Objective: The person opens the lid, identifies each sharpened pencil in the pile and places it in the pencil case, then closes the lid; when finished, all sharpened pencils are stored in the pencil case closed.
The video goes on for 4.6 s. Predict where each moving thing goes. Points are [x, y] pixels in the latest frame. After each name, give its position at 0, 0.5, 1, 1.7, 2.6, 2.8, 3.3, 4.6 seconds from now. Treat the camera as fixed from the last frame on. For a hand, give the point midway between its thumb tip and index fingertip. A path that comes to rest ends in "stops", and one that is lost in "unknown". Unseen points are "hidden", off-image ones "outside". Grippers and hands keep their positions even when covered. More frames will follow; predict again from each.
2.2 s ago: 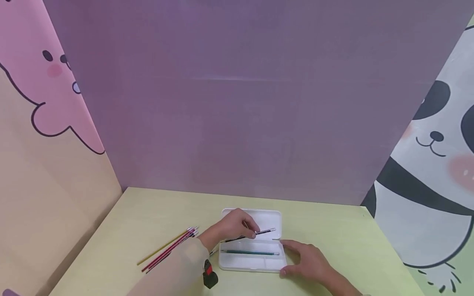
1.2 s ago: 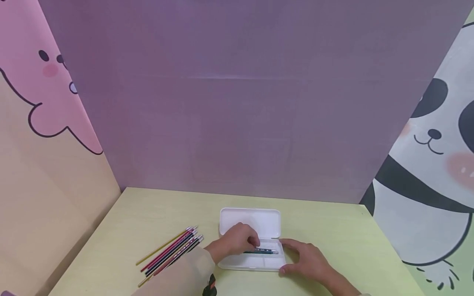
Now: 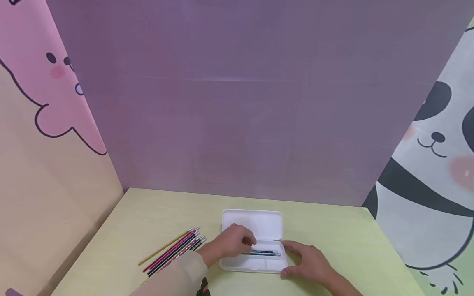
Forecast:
silver and navy striped pencil: hidden [192, 272] [192, 272] [190, 271] [190, 269] [190, 269] [202, 250] [252, 246]
left hand: [262, 244] [243, 242] [221, 250] [216, 257] [213, 258] [212, 257] [223, 243] [270, 241]

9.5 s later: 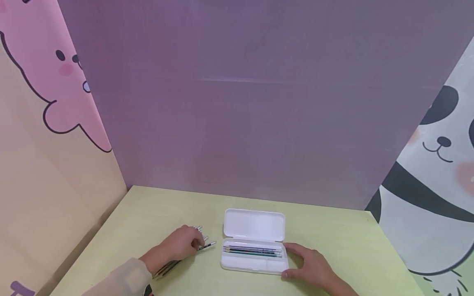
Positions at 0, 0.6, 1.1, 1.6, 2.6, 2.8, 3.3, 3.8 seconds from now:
black pencil with white lettering: [187, 255] [204, 243] [240, 235] [255, 241] [257, 249] stops
left hand: [209, 244] [225, 236] [257, 231] [273, 236] [269, 249] [268, 249] [264, 247] [256, 245]

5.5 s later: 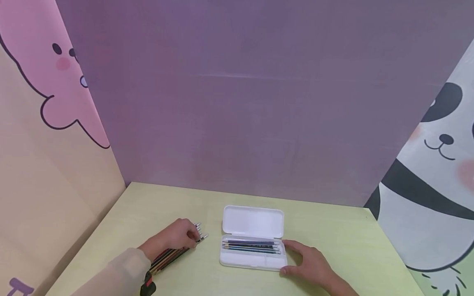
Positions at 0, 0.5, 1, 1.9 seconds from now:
dark blue pencil: [181, 254] [184, 255] [185, 253] [210, 235]
left hand: [208, 240] [209, 242] [210, 244] [232, 228]

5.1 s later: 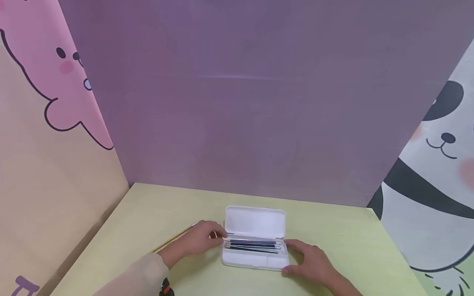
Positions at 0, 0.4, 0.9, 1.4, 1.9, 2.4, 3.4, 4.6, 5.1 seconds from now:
red and black striped pencil: hidden [175, 256] [175, 256] [180, 255] [180, 253] [183, 251] [244, 236] [257, 250] [256, 250]
left hand: [234, 235] [209, 237] [206, 240] [206, 242] [207, 242] [209, 241] [264, 232] [274, 247] [270, 245]

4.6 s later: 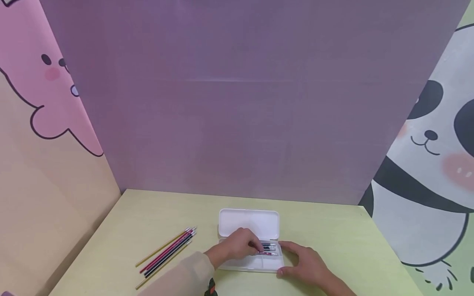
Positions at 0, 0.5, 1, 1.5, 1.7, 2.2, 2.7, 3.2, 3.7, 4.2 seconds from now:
white plastic pencil case: [250, 240] [250, 240] [250, 240] [250, 240] [250, 240] [251, 240] [251, 242] [251, 250] [251, 253] [251, 255]
left hand: [268, 248] [265, 246] [262, 246] [241, 234] [227, 230] [227, 238] stops
right hand: [285, 253] [285, 253] [286, 254] [286, 245] [286, 239] stops

